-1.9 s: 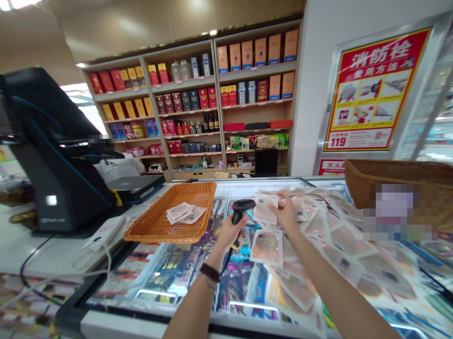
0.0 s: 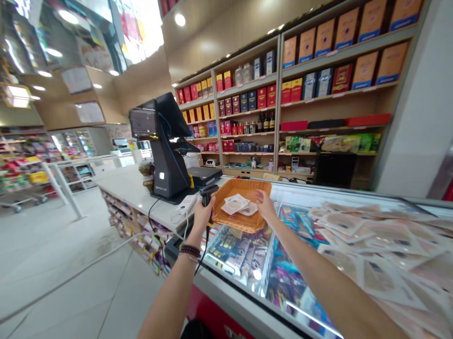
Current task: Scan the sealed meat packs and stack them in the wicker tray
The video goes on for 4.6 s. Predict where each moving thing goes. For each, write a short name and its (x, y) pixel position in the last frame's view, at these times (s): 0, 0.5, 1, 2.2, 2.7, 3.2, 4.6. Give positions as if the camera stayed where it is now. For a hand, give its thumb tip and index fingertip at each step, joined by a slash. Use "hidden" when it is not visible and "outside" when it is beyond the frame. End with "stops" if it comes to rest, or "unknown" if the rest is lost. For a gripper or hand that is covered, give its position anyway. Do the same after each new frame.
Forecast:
black barcode scanner: hidden (267, 188) hidden (318, 220) (257, 186) (211, 192) (315, 221)
sealed meat pack: hidden (335, 219) (335, 219) (347, 217) (318, 187) hidden (234, 207)
right hand: (255, 202)/(253, 191) (345, 204)/(348, 200) (342, 222)/(346, 223) (361, 214)/(358, 222) (326, 189)/(328, 196) unknown

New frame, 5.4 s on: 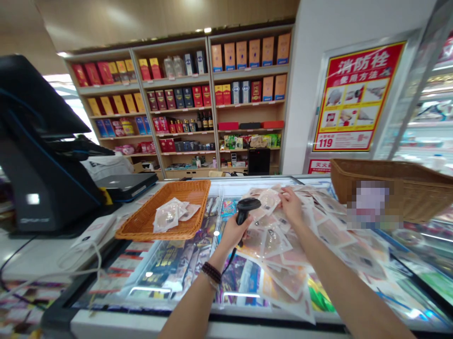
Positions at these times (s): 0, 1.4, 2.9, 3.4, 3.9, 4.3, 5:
black barcode scanner: (246, 209) (219, 191) (227, 193) (238, 207) (239, 207) (244, 209) (206, 192)
sealed meat pack: (267, 202) (257, 183) (165, 220) stops
sealed meat pack: hidden hidden (282, 209) (281, 194) (266, 197) (266, 199) (221, 200)
left hand: (256, 217)/(247, 221) (229, 195)/(220, 204) (238, 195)/(229, 205) (248, 211)/(239, 218) (249, 212)/(240, 218) (254, 216)/(243, 220) (216, 196)/(209, 205)
right hand: (279, 192)/(278, 191) (269, 175)/(266, 177) (279, 209)/(277, 202) (286, 191)/(287, 191) (269, 198)/(270, 196) (269, 199)/(270, 198) unknown

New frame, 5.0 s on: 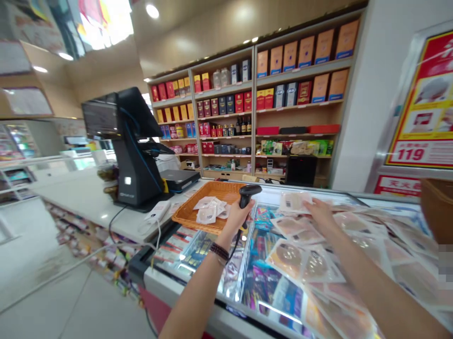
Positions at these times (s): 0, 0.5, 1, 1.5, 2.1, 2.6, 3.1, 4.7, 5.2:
black barcode scanner: (247, 195) (191, 192) (226, 194) (265, 195) (277, 214) (290, 219) (293, 220) hidden (213, 187)
sealed meat pack: (263, 205) (220, 197) (215, 209) (215, 209) (215, 209) (215, 209) (215, 209) hidden hidden
sealed meat pack: hidden hidden hidden (315, 221) (314, 226) (324, 217) (328, 216) (206, 210) (206, 210)
left hand: (258, 200)/(248, 207) (202, 194)/(194, 202) unknown

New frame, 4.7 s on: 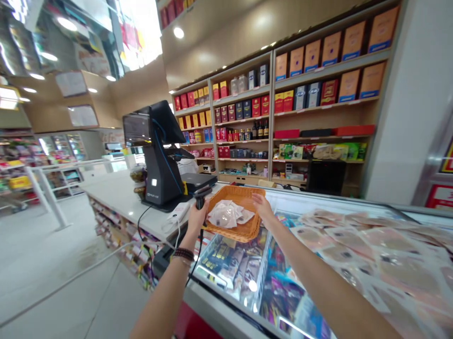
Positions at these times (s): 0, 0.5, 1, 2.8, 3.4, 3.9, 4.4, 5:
black barcode scanner: hidden (231, 191) (292, 215) (311, 232) (304, 224) (231, 188) (204, 199) (259, 194)
sealed meat pack: hidden hidden (387, 237) (342, 222) (338, 220) (279, 192) (223, 215) (223, 215)
right hand: (251, 202)/(252, 196) (352, 208)/(351, 205) (382, 234)/(394, 236) (347, 220)/(346, 229) (345, 216)/(346, 226) (285, 190)/(288, 193) (249, 200)/(251, 193) (352, 213)/(349, 211)

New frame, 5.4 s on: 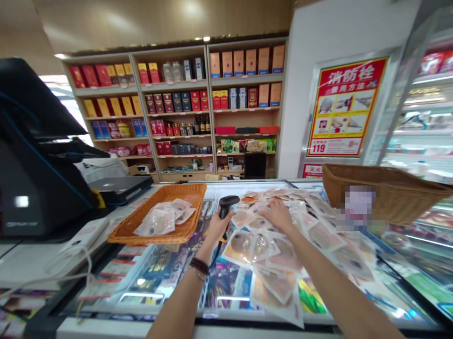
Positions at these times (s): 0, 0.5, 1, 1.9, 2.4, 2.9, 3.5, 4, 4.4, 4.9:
black barcode scanner: (226, 206) (237, 211) (239, 209) (166, 193) (131, 209) (184, 208) (230, 207) (231, 206) (233, 206) (229, 203)
sealed meat pack: (265, 209) (262, 201) (262, 203) (217, 191) (176, 203) (180, 201) stops
sealed meat pack: hidden hidden hidden hidden hidden hidden (260, 212) (261, 198) (255, 202) (255, 201)
left hand: (237, 209)/(228, 215) (246, 218)/(239, 222) (248, 216)/(239, 220) (178, 193)/(171, 205) (147, 208)/(138, 221) unknown
right hand: (260, 212)/(265, 208) (267, 202)/(267, 198) (264, 201)/(264, 201) (220, 189)/(220, 190) (186, 203)/(183, 198) (253, 192)/(251, 192) (259, 210)/(265, 213) (264, 200)/(268, 197) (256, 204)/(258, 201) (257, 201)/(259, 199)

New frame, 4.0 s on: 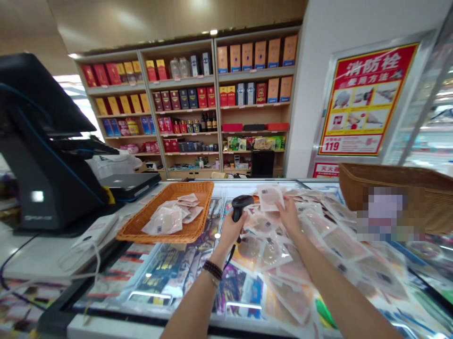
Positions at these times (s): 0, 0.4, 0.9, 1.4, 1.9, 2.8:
black barcode scanner: (240, 206) (242, 206) (238, 202) (167, 192) (134, 209) (233, 207)
sealed meat pack: (271, 198) (265, 203) (266, 201) (216, 187) (182, 201) (181, 199)
left hand: (250, 212)/(242, 217) (253, 213)/(243, 217) (248, 208)/(240, 214) (178, 193)/(171, 206) (150, 208)/(141, 222) (244, 208)/(235, 216)
right hand: (275, 200)/(278, 197) (266, 204)/(267, 201) (267, 201)/(269, 199) (220, 184)/(222, 184) (199, 199)/(196, 193) (269, 214)/(277, 207)

